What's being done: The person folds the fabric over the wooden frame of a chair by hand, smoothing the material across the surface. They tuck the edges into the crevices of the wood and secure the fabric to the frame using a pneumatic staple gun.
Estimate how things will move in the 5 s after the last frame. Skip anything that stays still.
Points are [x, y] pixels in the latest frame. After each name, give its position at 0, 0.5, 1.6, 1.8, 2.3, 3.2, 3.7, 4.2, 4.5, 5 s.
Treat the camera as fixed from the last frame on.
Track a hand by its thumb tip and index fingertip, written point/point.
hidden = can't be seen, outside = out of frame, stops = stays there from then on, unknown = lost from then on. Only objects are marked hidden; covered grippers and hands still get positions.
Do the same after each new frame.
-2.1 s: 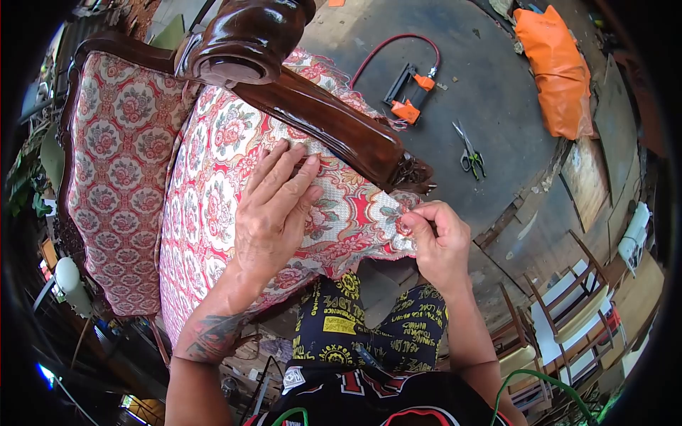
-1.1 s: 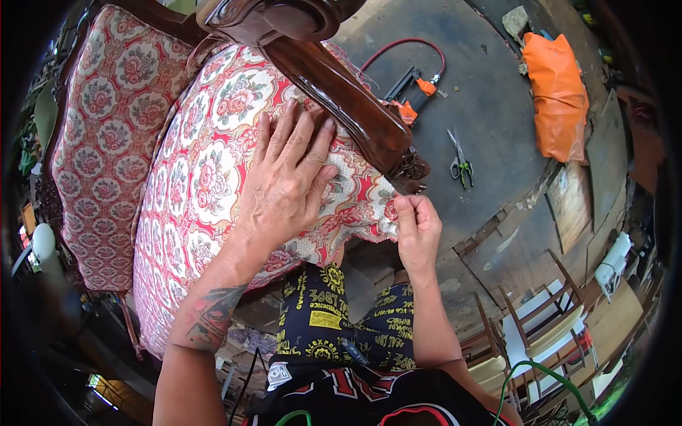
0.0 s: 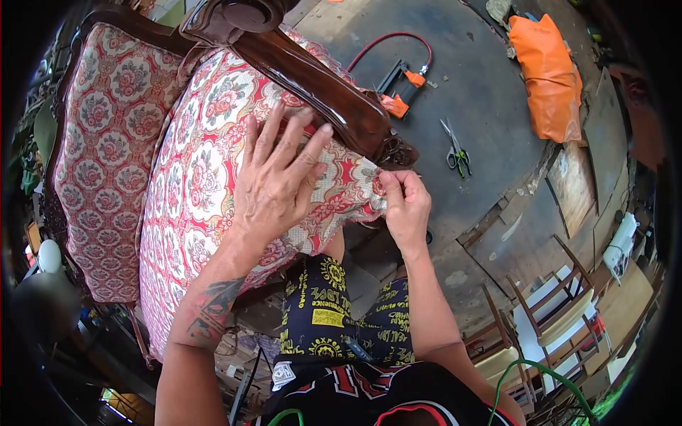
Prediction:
red and cream floral seat fabric: [213, 183] [219, 180] [211, 146] [213, 137] [212, 146] [205, 148] [209, 162] [227, 171] [227, 174] [225, 165]
left hand: [315, 166]/[320, 126] [299, 154]/[300, 136] [297, 139]/[306, 126] [295, 128]/[295, 116] [302, 130]/[297, 116] [302, 150]/[318, 118] [304, 160]/[328, 127] [306, 159]/[328, 127] stops
right hand: [385, 172]/[387, 179] [382, 203]/[391, 207] [362, 205]/[379, 197] [355, 209]/[376, 198] [324, 137]/[330, 154] [339, 135]/[332, 148] [365, 165]/[361, 172] [357, 170]/[350, 175] [351, 148]/[343, 158] [351, 144]/[342, 152]

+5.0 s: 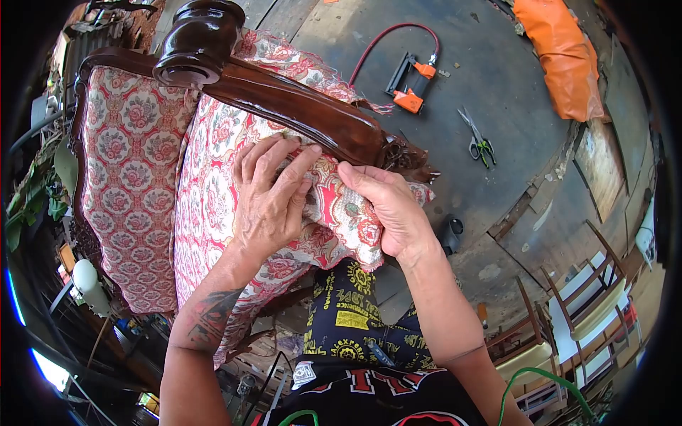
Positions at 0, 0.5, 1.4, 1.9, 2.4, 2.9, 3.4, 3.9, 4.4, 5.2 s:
red and cream floral seat fabric: [224, 202] [222, 199] [231, 206] [236, 207] [274, 256] [276, 273] [274, 258] [280, 255] [276, 256] [251, 250]
left hand: [303, 181]/[317, 149] [303, 181]/[317, 150] [308, 184]/[325, 156] [310, 182]/[314, 147] [306, 177]/[290, 141] [349, 176]/[300, 152] [335, 170]/[300, 145] unknown
right hand: [341, 166]/[335, 174] [342, 164]/[323, 161] [365, 166]/[342, 180] [366, 173]/[357, 186] [363, 166]/[366, 188] [366, 178]/[365, 186] [365, 184]/[361, 197] [365, 188]/[345, 205] [366, 176]/[355, 192] [372, 178]/[375, 196]

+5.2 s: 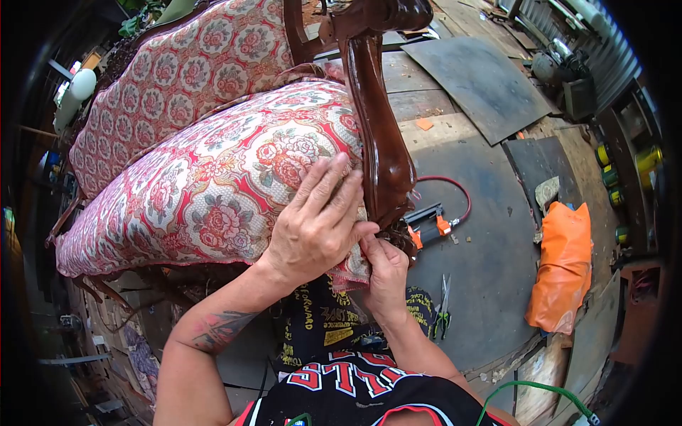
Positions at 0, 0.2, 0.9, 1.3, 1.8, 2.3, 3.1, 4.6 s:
red and cream floral seat fabric: [218, 181] [219, 181] [205, 183] [213, 194] [229, 203] [235, 206] [236, 203] [209, 190]
left hand: [371, 225]/[356, 188] [359, 225]/[354, 194] [339, 168]/[341, 112] [333, 159]/[344, 121] [363, 205]/[352, 132] unknown
right hand: [366, 233]/[355, 252] [367, 232]/[354, 251] [369, 233]/[356, 249] [368, 231]/[362, 256] [365, 231]/[352, 254] [363, 240]/[350, 265] [358, 231]/[346, 240] [367, 226]/[357, 245]

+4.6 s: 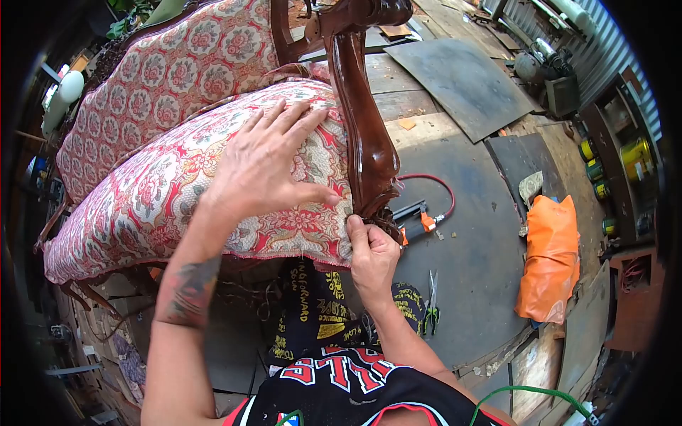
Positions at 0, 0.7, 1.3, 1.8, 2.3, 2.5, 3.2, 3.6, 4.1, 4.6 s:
red and cream floral seat fabric: [197, 181] [204, 179] [219, 188] [211, 177] [208, 145] [209, 147] [209, 149] [279, 117] [289, 151] [272, 175]
left hand: [327, 203]/[319, 105] [344, 207]/[315, 121] [345, 210]/[322, 124] [344, 210]/[321, 122] [349, 213]/[322, 127] [348, 211]/[323, 128] [345, 215]/[332, 136] [348, 219]/[329, 141] [287, 266]/[262, 200] [272, 317]/[237, 212]
right hand: [353, 215]/[343, 235] [351, 219]/[345, 238] [353, 225]/[350, 240] [379, 225]/[375, 239] [312, 77]/[298, 73] [290, 103]/[274, 98] [329, 119]/[310, 101] [386, 143]/[362, 133] [468, 225]/[479, 225] [464, 223]/[478, 219]

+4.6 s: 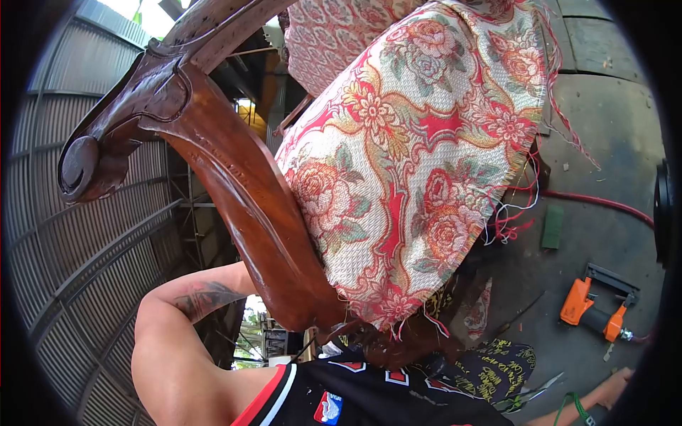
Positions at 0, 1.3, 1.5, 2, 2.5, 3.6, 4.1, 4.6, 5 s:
red and cream floral seat fabric: [400, 160] [327, 158] [334, 151] [342, 148] [339, 156] [436, 114] [293, 175] [310, 180] [330, 161]
orange and black pneumatic staple gun: [599, 304] [599, 304] [599, 304] [599, 304] [599, 304] [599, 304] [596, 290] [490, 416] [275, 406]
left hand: [265, 307]/[244, 254] [317, 300]/[247, 209] [309, 286]/[257, 208] [311, 286]/[253, 207] [319, 295]/[242, 212] [353, 254]/[282, 168] [338, 270]/[267, 177] [320, 317]/[245, 256] [319, 306]/[251, 256]

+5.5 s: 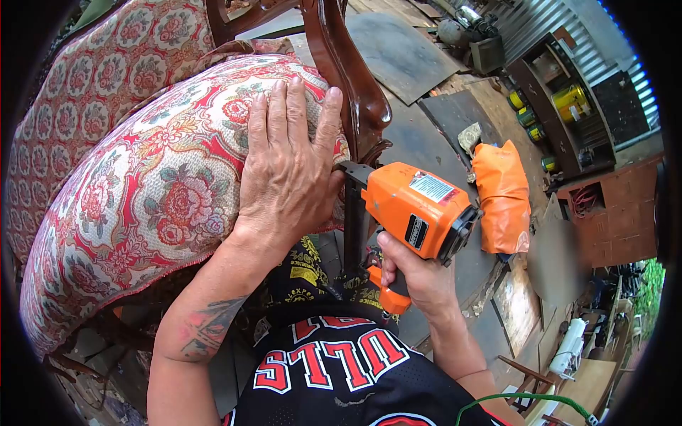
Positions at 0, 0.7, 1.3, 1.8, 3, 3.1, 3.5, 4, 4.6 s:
red and cream floral seat fabric: [170, 181] [172, 177] [179, 168] [189, 129] [133, 195] stops
orange and black pneumatic staple gun: [405, 226] [381, 230] [462, 218] [396, 192] [397, 211] stops
left hand: [335, 169]/[332, 91] [334, 169]/[329, 87] [346, 168]/[331, 89] [347, 167]/[324, 94] [98, 235]/[90, 181] [68, 238]/[62, 205] [55, 240]/[53, 216] [55, 235]/[54, 214] [231, 80]/[246, 64]
right hand: [378, 238]/[381, 228] [368, 236]/[372, 228] [443, 225]/[447, 221] [384, 201]/[391, 181] [446, 190]/[447, 190] [467, 142]/[466, 136] [210, 62]/[232, 59] [255, 133]/[256, 87] [479, 285]/[482, 274]

